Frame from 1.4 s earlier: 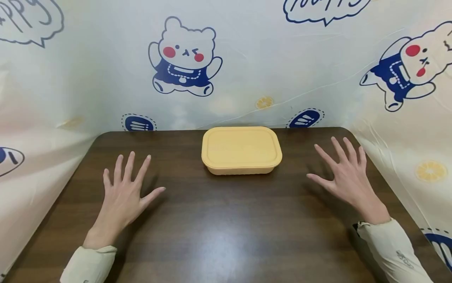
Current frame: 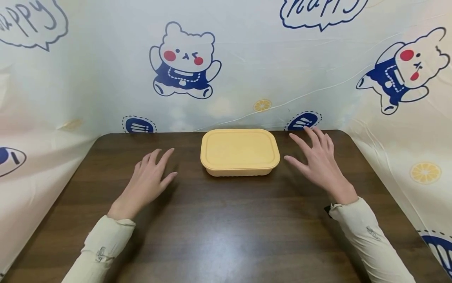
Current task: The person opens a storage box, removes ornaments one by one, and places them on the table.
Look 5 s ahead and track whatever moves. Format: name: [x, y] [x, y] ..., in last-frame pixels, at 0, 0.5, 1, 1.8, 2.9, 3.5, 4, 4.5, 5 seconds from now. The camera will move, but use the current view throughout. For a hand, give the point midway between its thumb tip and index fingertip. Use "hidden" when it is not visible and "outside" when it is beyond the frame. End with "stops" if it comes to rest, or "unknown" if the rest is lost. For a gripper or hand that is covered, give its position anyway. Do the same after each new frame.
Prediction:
yellow plastic box lid: [240, 149] [240, 149] [240, 149] [239, 149] [239, 143] [240, 146] [240, 163] [239, 185] [241, 204]
left hand: [167, 161] [178, 151] [188, 148] [194, 149] [195, 146] [195, 150] [192, 166] [192, 188] [193, 212]
right hand: [283, 147] [276, 140] [273, 143] [267, 148] [269, 141] [271, 144] [272, 162] [273, 187] [275, 205]

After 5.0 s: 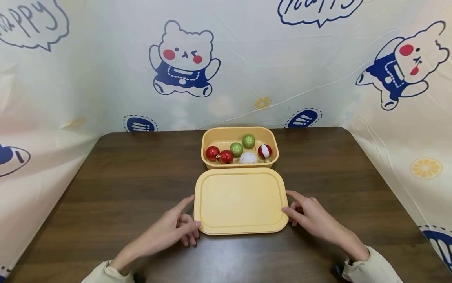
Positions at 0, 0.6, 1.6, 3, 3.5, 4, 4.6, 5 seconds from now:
white ball ornament: [249, 160] [249, 160] [249, 160] [241, 158] [241, 159] [244, 156] [248, 150] [252, 147]
left hand: [193, 209] [198, 205] [187, 155] [199, 152] stops
right hand: [275, 201] [273, 197] [256, 156] [238, 154] [237, 156] [240, 149] [242, 146] [246, 144]

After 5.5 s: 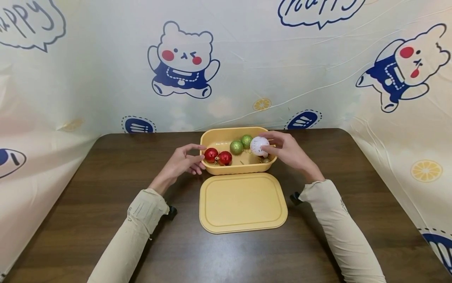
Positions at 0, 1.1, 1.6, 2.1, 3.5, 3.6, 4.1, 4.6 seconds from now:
white ball ornament: [260, 146] [290, 143] [293, 150] [294, 154] [286, 149] stops
right hand: [254, 142] [285, 139] [289, 146] [291, 150] [273, 143] [269, 143] [255, 143] [249, 150]

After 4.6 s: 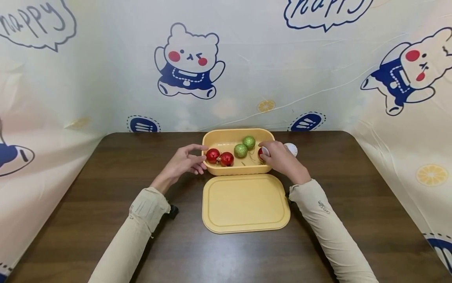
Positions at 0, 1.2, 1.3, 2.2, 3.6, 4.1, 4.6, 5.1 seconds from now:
red and white ball ornament: [263, 153] [263, 156] [263, 156] [264, 150] [277, 141] [288, 141] [304, 143] [306, 147]
right hand: [253, 151] [252, 154] [253, 153] [255, 148] [268, 138] [281, 138] [297, 140] [300, 145]

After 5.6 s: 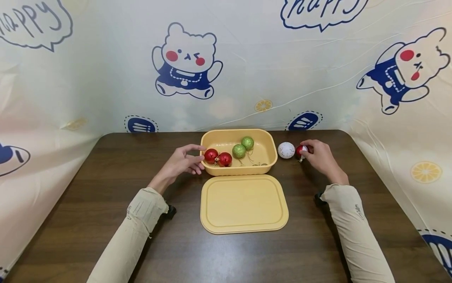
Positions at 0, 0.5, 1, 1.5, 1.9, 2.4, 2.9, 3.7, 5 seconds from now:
right hand: [296, 148] [294, 148] [294, 143] [284, 138] [273, 141] [260, 141] [249, 139] [241, 143] [238, 145]

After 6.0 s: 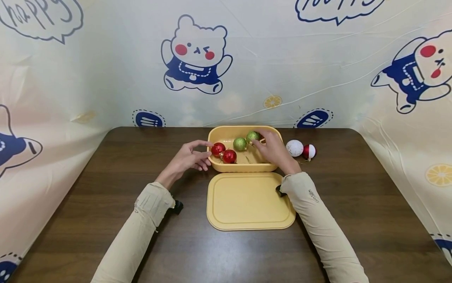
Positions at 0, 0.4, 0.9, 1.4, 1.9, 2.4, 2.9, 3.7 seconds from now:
green glitter ball ornament: [253, 138] [254, 135] [256, 133] [262, 135] [265, 137] [270, 139] [275, 142] [290, 145]
right hand: [245, 136] [248, 132] [249, 131] [254, 134] [258, 136] [264, 138] [269, 141] [284, 144]

